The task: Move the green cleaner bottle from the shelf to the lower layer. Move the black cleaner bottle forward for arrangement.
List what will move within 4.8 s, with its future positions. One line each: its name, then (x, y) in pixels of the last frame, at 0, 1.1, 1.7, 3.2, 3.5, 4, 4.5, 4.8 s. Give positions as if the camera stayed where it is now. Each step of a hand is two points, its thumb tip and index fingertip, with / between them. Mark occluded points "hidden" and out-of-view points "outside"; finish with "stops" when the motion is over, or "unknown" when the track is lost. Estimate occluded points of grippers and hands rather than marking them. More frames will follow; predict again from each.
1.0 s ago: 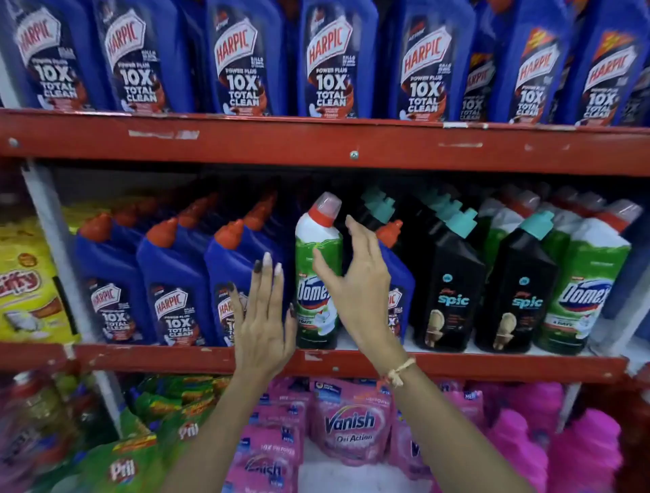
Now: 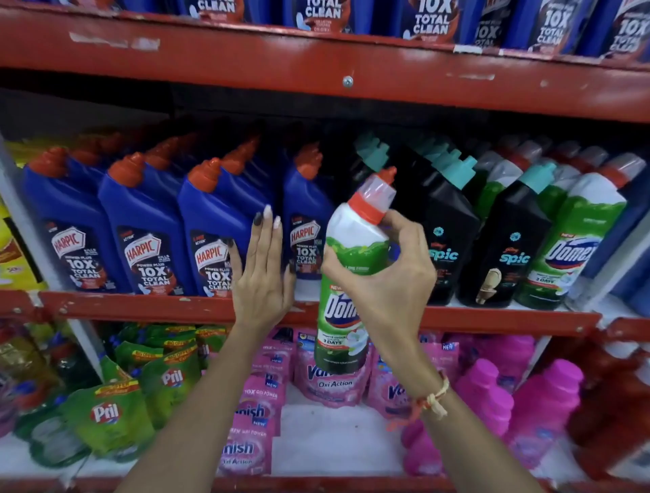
green and white Domex cleaner bottle: (350, 276) (342, 404) (349, 393) stops
black Spic cleaner bottle with teal cap: (509, 239) (509, 239) (509, 239) (509, 239) (505, 243) (494, 226) (373, 239) (375, 239)
blue Harpic cleaner bottle with orange cap: (379, 239) (379, 239) (366, 241) (310, 236) stops
left hand: (286, 254)/(268, 216) (286, 261)/(268, 225) (286, 263)/(270, 225) (287, 265)/(272, 223) (306, 256)/(295, 209) (308, 261)/(302, 215) stops
right hand: (330, 248)/(375, 214) (328, 383)/(353, 357) (345, 210)/(388, 188) (505, 192)/(542, 183) (497, 194)/(536, 194) (485, 154)/(525, 155) (352, 191)/(392, 189) (352, 197)/(394, 188)

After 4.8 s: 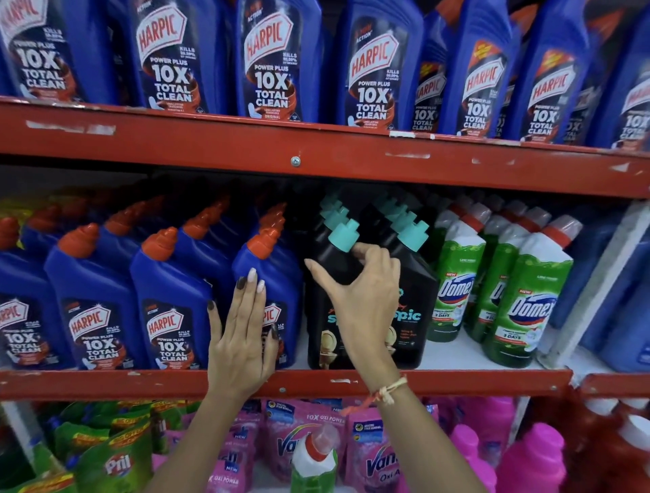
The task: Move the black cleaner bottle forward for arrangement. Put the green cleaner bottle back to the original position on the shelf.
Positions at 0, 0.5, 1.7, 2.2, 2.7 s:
green and white Domex cleaner bottle: (314, 471) (314, 471) (460, 327) (489, 283) (481, 296)
left hand: (267, 323)/(255, 277) (300, 326)/(282, 288) (300, 332)/(281, 292) (301, 334)/(284, 292) (302, 335)/(290, 293)
right hand: (309, 259)/(352, 249) (312, 442)/(354, 407) (442, 309)/(477, 287) (473, 259)/(509, 252) (461, 276)/(511, 265)

